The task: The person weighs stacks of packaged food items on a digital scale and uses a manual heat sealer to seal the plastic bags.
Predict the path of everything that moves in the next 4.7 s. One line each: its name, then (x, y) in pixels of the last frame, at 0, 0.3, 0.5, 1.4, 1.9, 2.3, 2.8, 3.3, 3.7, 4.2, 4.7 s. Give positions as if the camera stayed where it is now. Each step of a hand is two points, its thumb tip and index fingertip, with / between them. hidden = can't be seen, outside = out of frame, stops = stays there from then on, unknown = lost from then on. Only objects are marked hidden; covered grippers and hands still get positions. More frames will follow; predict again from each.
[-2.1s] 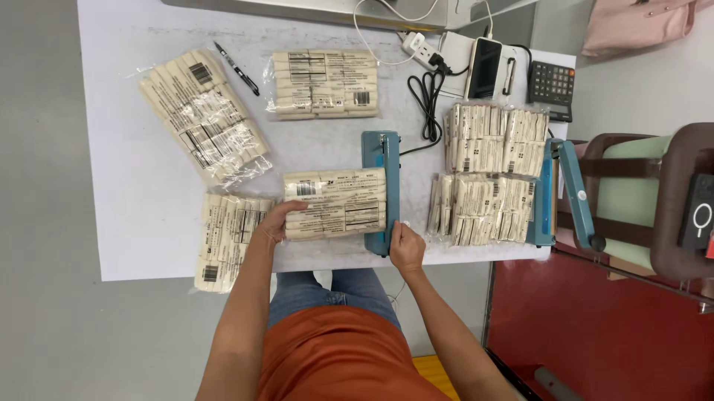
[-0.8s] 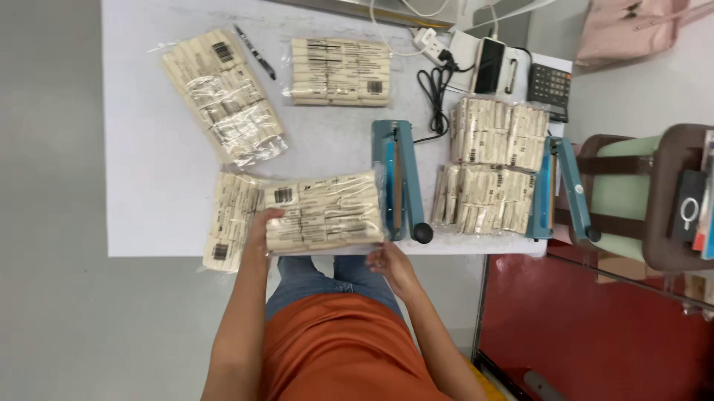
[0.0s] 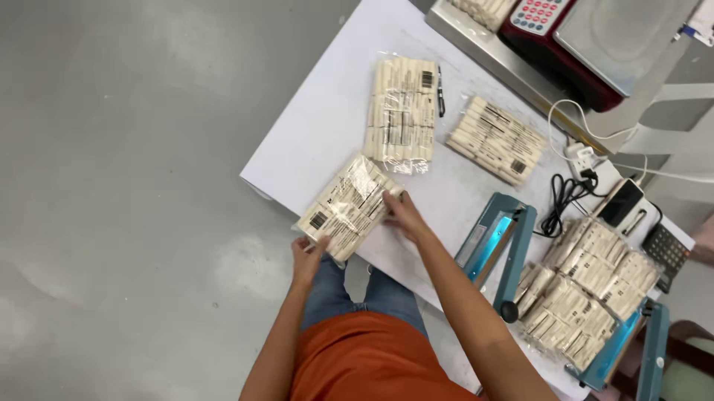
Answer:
clear bag of pale sticks: (349, 207) (310, 198) (293, 159) (297, 151) stops
clear bag of pale sticks: (334, 184) (329, 176) (325, 168) (332, 168) stops
clear bag of pale sticks: (403, 113) (403, 113) (403, 113) (459, 285) (440, 293) (433, 290) (435, 280) (427, 275) (411, 278) (435, 236) (428, 235)
left hand: (331, 238)/(306, 241) (302, 225)/(287, 233) (292, 197)/(275, 205) (443, 321)/(449, 292) (436, 316)/(439, 280) (418, 281)/(397, 284) (424, 271)/(409, 271) (418, 239)/(416, 237) (395, 267)/(396, 258) (420, 219)/(420, 219) (417, 218)/(417, 218)
right hand: (380, 192)/(398, 192) (365, 180)/(370, 179) (407, 157)/(398, 168) (462, 325)/(478, 335) (457, 311)/(468, 303) unknown

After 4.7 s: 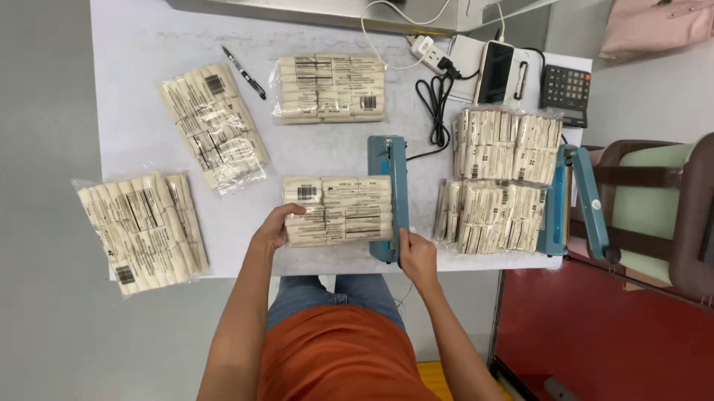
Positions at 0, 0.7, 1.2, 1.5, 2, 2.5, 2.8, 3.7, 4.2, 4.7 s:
clear bag of pale sticks: (338, 209) (339, 208) (337, 208) (337, 203) (337, 208) (339, 206) (337, 213) (313, 219) (330, 233) (329, 236)
left hand: (304, 209)/(312, 204) (307, 209)/(315, 204) (307, 211)/(319, 207) (309, 211)/(320, 206) (308, 210)/(320, 206) (308, 211)/(320, 206) (299, 220)/(314, 211) (271, 236)/(270, 231) (316, 240)/(330, 228) (330, 243)/(332, 239)
right hand: (403, 234)/(405, 257) (402, 226)/(403, 254) (403, 228)/(401, 250) (405, 231)/(404, 252) (404, 228)/(401, 252) (434, 247)/(432, 265) (396, 289)/(400, 298) (340, 242)/(331, 214) (327, 256)/(331, 223) (333, 257)/(336, 230)

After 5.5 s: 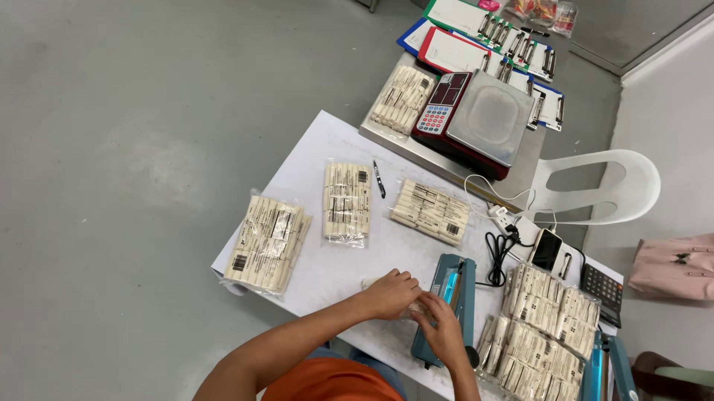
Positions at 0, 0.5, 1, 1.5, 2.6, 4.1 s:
clear bag of pale sticks: (414, 309) (407, 303) (414, 306) (391, 353) (408, 294) (412, 293)
left hand: (413, 313)/(417, 300) (409, 308)/(409, 302) (410, 308)/(418, 293) (373, 343)/(375, 333) (380, 288)/(382, 287) (387, 286)/(390, 290)
right hand: (415, 318)/(419, 301) (411, 314)/(413, 305) (437, 326)/(435, 321) (433, 386)/(433, 396) (450, 340)/(447, 364) (506, 347)/(487, 356)

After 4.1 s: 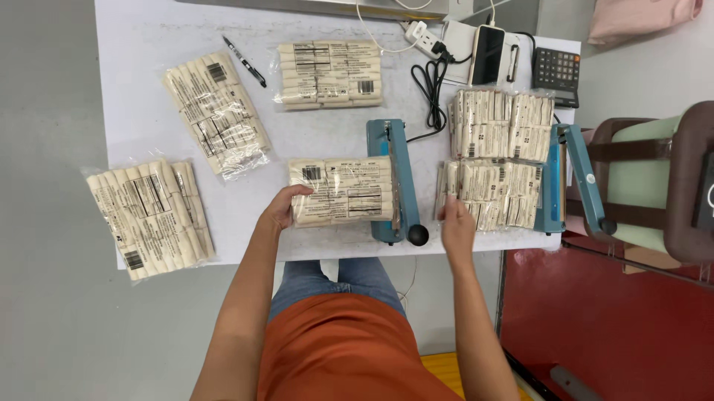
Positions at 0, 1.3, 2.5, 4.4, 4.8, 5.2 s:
clear bag of pale sticks: (341, 192) (186, 273) (131, 229) stops
clear bag of pale sticks: (216, 114) (234, 125) (355, 243) (339, 230) (350, 205) (343, 197)
left hand: (313, 195)/(322, 193) (189, 327)/(192, 299) (326, 254)/(322, 232) (312, 239)/(311, 227) (319, 209)/(326, 205) (313, 193)/(316, 193)
right hand: (455, 205)/(439, 222) (250, 157)/(261, 134) (391, 261)/(393, 251) unknown

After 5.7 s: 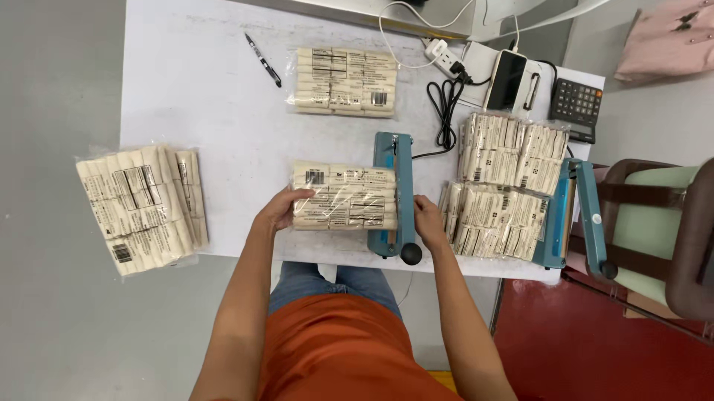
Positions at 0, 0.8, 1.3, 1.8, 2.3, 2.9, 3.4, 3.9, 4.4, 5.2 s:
right hand: (409, 204)/(401, 208) (403, 217)/(397, 220) (401, 235)/(402, 258) (396, 230)/(397, 253) (397, 229)/(396, 251) (398, 230)/(395, 251) (406, 233)/(398, 251) (439, 254)/(427, 269) (401, 243)/(396, 242) (390, 232)/(388, 234)

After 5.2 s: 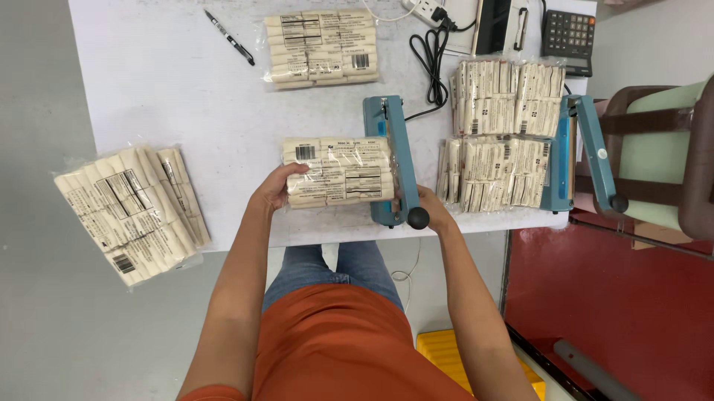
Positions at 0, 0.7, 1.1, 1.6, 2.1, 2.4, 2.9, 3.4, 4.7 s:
right hand: (393, 198)/(391, 200) (423, 200)/(422, 219) (409, 198)/(402, 216) (408, 197)/(403, 216) (428, 196)/(423, 215) (395, 214)/(390, 219) (410, 218)/(406, 225) (389, 209)/(396, 205) (397, 208)/(394, 202)

